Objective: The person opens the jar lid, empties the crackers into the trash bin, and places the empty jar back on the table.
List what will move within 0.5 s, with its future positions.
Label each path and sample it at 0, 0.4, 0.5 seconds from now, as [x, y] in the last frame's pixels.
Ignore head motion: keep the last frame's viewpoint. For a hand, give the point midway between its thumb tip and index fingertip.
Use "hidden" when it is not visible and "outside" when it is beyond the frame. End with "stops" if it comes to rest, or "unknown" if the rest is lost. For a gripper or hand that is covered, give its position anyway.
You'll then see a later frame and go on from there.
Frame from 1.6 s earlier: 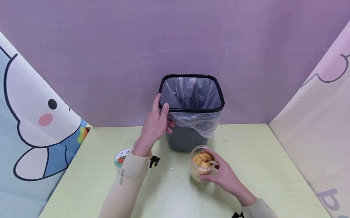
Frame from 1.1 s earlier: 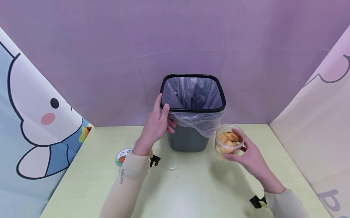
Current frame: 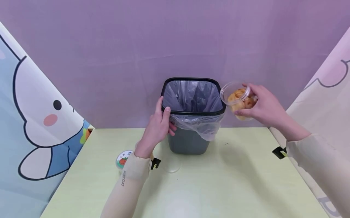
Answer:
wide clear plastic jar: [238, 101] [233, 91] [231, 89]
right hand: [237, 100] [232, 91] [231, 89]

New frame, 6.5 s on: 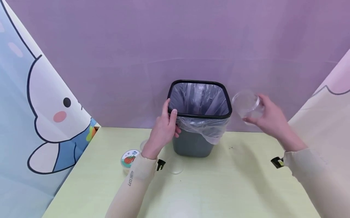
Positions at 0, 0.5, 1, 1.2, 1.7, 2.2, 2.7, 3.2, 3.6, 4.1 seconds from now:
wide clear plastic jar: [248, 106] [241, 128] [233, 142] [232, 144] stops
left hand: [172, 104] [173, 104] [173, 103] [173, 104] [173, 103] [173, 104] [169, 111] [157, 127] [153, 139] [151, 145]
right hand: [248, 107] [242, 128] [234, 140] [233, 142] [233, 143] [235, 146] [240, 151] [233, 159] [225, 167] [219, 171]

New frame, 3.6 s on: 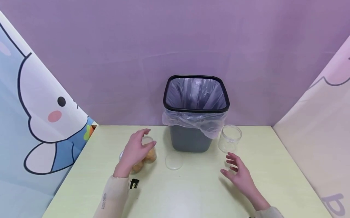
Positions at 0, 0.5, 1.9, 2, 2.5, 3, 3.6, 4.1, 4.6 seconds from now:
narrow clear cracker jar: [149, 151] [148, 151] [163, 159] [166, 160] [182, 168] [190, 173] [193, 174] stops
small clear screw lid: [147, 142] [146, 143] [160, 152] [164, 153] [181, 162] [190, 167] [193, 168] stops
left hand: [151, 136] [149, 142] [163, 150] [167, 152] [185, 164] [193, 170] [198, 172] [195, 170] [194, 170]
right hand: [223, 162] [217, 166] [210, 165] [209, 166] [200, 169] [192, 172] [190, 172] [190, 176] [190, 175]

